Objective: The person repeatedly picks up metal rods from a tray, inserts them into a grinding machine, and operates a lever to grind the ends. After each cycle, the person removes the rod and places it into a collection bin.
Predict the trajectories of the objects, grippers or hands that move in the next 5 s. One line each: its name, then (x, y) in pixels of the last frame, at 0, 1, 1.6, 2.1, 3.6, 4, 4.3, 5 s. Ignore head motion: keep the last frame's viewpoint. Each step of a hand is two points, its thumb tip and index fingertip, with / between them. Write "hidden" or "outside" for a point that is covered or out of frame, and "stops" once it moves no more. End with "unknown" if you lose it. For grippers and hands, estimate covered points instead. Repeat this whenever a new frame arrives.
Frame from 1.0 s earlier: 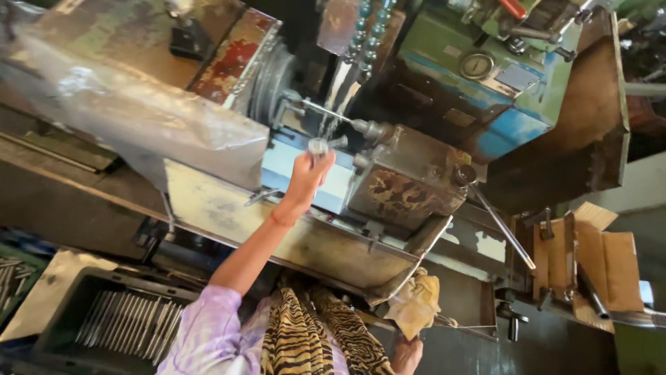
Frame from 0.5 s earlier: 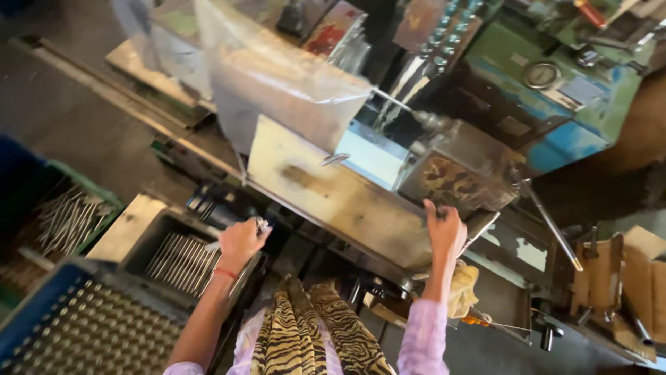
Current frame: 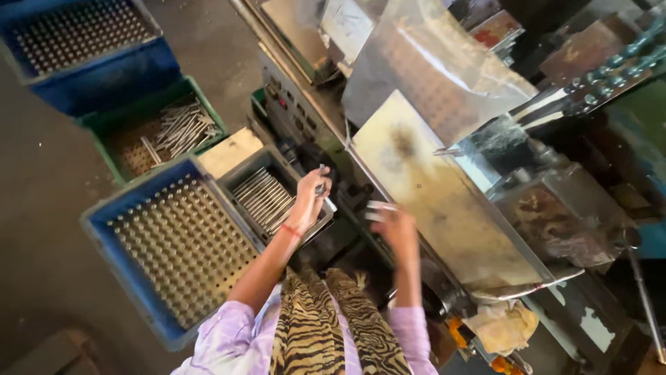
steel rod: (327, 200) (319, 217) (316, 223) (306, 192) (292, 230) (298, 243) (293, 233) hidden
round metal clamp with handle: (322, 183) (298, 208) (304, 215) (274, 190) (294, 225) (306, 212) (356, 215) (357, 256)
small metal gauge: (379, 210) (336, 228) (326, 236) (451, 238) (514, 241) stops
left hand: (321, 177)/(327, 173) (295, 195)/(299, 186) (301, 197)/(297, 203) (280, 174)/(280, 184) (309, 216)/(295, 225) (316, 212)/(315, 219) (305, 235)/(305, 234) (233, 286)/(229, 286)
right hand: (381, 208)/(381, 208) (335, 215)/(339, 221) (331, 225)/(334, 227) (465, 241)/(463, 233) (326, 217)/(317, 221) (326, 215)/(327, 209) (372, 231)/(372, 226) (369, 265)/(370, 259)

